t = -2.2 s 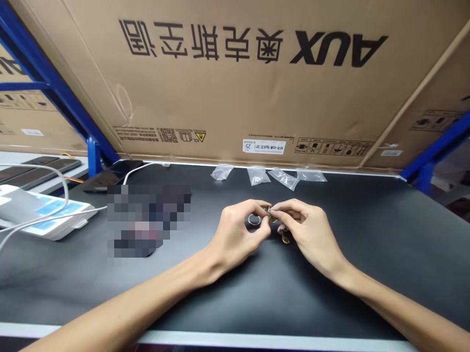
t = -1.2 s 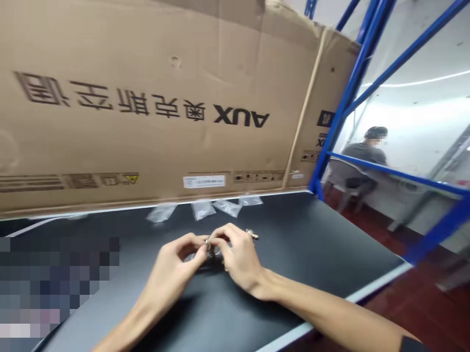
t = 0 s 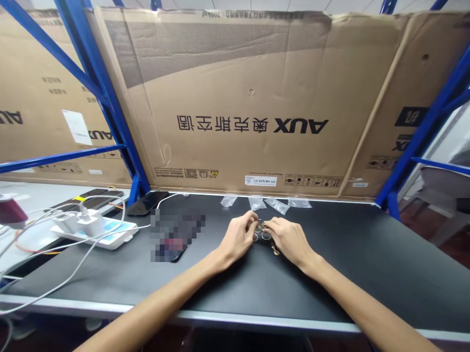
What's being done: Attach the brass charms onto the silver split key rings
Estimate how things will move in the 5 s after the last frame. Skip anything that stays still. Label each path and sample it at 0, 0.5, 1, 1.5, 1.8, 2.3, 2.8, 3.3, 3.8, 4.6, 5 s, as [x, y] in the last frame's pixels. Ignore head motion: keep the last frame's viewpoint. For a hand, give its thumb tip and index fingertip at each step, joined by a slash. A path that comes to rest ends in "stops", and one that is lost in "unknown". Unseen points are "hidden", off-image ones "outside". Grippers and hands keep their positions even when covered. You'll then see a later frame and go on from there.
silver key ring with brass charms: [261, 225] [260, 221] [263, 222] [258, 241] [257, 255] stops
silver split key ring: [253, 236] [253, 236] [253, 236] [253, 236] [254, 236] [250, 239] [264, 228] [264, 225] stops
left hand: [261, 222]/[261, 226] [259, 219]/[260, 225] [261, 222]/[264, 221] [255, 237]/[264, 242] [254, 234]/[258, 236] [247, 236]/[247, 238] [264, 231]/[262, 231] [268, 227]/[264, 228] [270, 229]/[268, 234] [271, 231]/[269, 235] [267, 230]/[269, 231]
right hand: [266, 229]/[262, 230] [260, 231]/[255, 221] [265, 223]/[270, 238] [264, 239]/[267, 248] [274, 233]/[275, 240] [272, 237]/[273, 242] [268, 229]/[266, 234] [270, 226]/[267, 231] [271, 227]/[269, 230] [272, 228]/[269, 230] [274, 223]/[270, 227]

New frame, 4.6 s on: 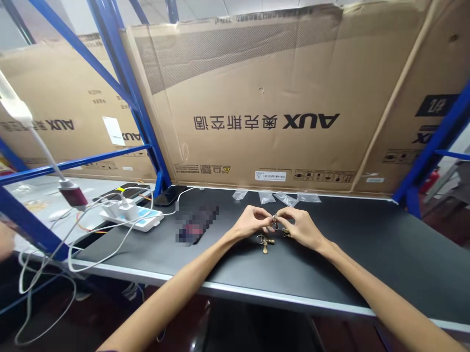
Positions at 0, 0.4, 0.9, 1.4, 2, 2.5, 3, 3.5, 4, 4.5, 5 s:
silver split key ring: [273, 218] [274, 215] [271, 216] [268, 213] [267, 212] [274, 215] [276, 216] [273, 220] [263, 212] [263, 204] [272, 209]
left hand: [277, 220]/[275, 224] [274, 219]/[275, 220] [272, 218]/[272, 222] [271, 208]/[267, 213] [271, 208]/[268, 213] [275, 222]/[274, 223] [276, 221]/[277, 224] [275, 224]/[276, 224] [267, 207]/[268, 211] [265, 196]/[265, 200] [274, 206]/[273, 209]
right hand: [278, 218]/[275, 220] [280, 214]/[277, 217] [277, 221]/[270, 223] [286, 232]/[285, 234] [284, 234]/[285, 238] [280, 214]/[278, 218] [281, 214]/[279, 217] [277, 223]/[274, 224] [288, 217]/[285, 219] [286, 227]/[293, 225] [284, 212]/[283, 215]

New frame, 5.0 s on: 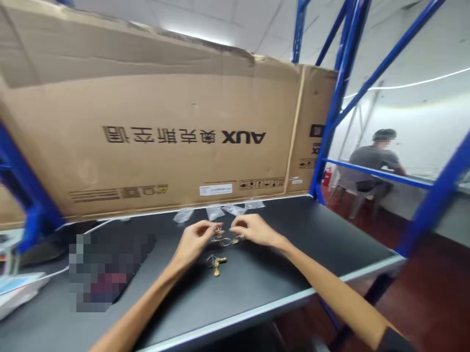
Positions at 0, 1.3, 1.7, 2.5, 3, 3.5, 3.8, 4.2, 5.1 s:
brass charm: [236, 241] [236, 241] [233, 244] [227, 234] [226, 233] [223, 237] [227, 244] [226, 246] [232, 244]
left hand: [220, 226]/[221, 228] [218, 231]/[219, 233] [218, 230]/[219, 234] [223, 239]/[227, 240] [223, 238]/[227, 238] [220, 234]/[222, 237] [216, 231]/[219, 233] [210, 228]/[212, 229] [214, 231]/[217, 231]
right hand: [232, 230]/[232, 233] [238, 227]/[237, 231] [235, 244]/[234, 247] [228, 231]/[227, 236] [228, 230]/[226, 235] [224, 238]/[221, 238] [229, 236]/[227, 237] [226, 243]/[226, 244] [235, 244]/[233, 247]

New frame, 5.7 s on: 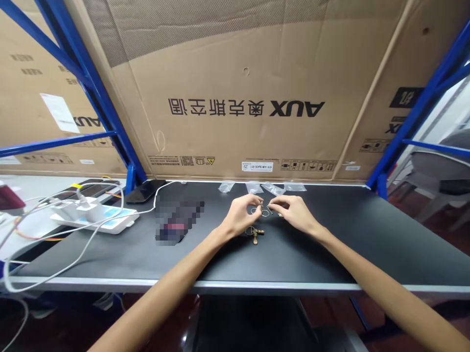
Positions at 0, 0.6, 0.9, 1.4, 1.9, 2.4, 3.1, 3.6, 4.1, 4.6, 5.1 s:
silver split key ring: [261, 202] [264, 205] [263, 208] [263, 201] [265, 204] [270, 220] stops
silver split key ring: [255, 210] [255, 210] [255, 210] [255, 210] [255, 210] [255, 210] [257, 212] [269, 204] [272, 205] [268, 206] [267, 203]
brass charm: [269, 206] [267, 206] [265, 210] [265, 207] [267, 205] [271, 224] stops
left hand: [261, 208]/[262, 209] [262, 212]/[264, 214] [262, 212]/[264, 212] [261, 200]/[262, 202] [264, 202]/[262, 207] [258, 205]/[259, 209] [258, 210]/[253, 212] [274, 207]/[271, 210] [276, 207]/[276, 213] [272, 209]/[271, 212] [269, 206]/[267, 209]
right hand: [272, 205]/[268, 208] [269, 206]/[266, 208] [269, 210]/[264, 210] [266, 206]/[264, 198] [267, 207]/[263, 207] [271, 223]/[264, 217] [267, 210]/[267, 211] [272, 203]/[268, 204] [275, 204]/[271, 208] [279, 204]/[276, 206] [282, 212]/[283, 215]

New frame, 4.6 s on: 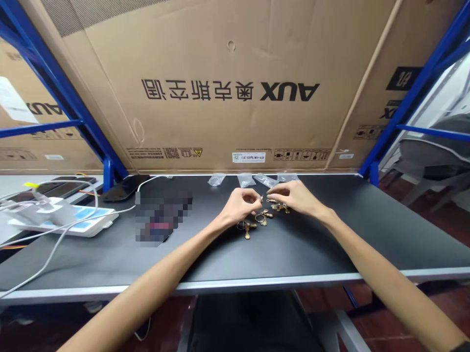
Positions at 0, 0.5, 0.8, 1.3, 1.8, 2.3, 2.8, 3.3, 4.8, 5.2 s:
brass charm: [275, 205] [272, 204] [272, 203] [272, 203] [272, 204] [272, 204] [270, 205] [267, 201] stops
right hand: [271, 197]/[269, 199] [274, 204]/[276, 207] [269, 196]/[267, 198] [272, 197]/[266, 199] [274, 202]/[274, 206] [276, 202]/[275, 204] [275, 202]/[275, 204] [272, 200]/[270, 202] [268, 194]/[267, 197] [266, 198]/[264, 201]

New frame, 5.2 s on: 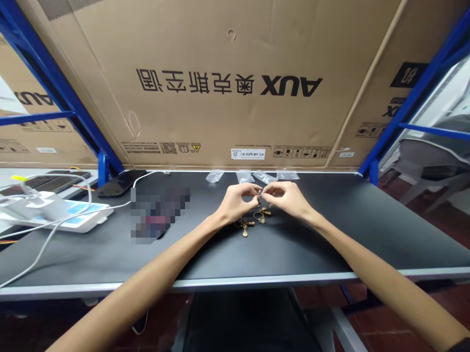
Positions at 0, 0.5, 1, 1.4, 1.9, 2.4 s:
silver split key ring: [260, 194] [262, 193] [261, 193] [259, 192] [262, 194] [247, 194]
left hand: [260, 200]/[259, 202] [262, 202]/[261, 203] [259, 191]/[261, 194] [256, 191]/[257, 193] [257, 193]/[260, 193] [247, 192]/[250, 196]
right hand: [265, 196]/[262, 198] [264, 199]/[262, 204] [261, 203]/[254, 198] [261, 199]/[266, 208] [263, 196]/[268, 206] [265, 194]/[264, 199]

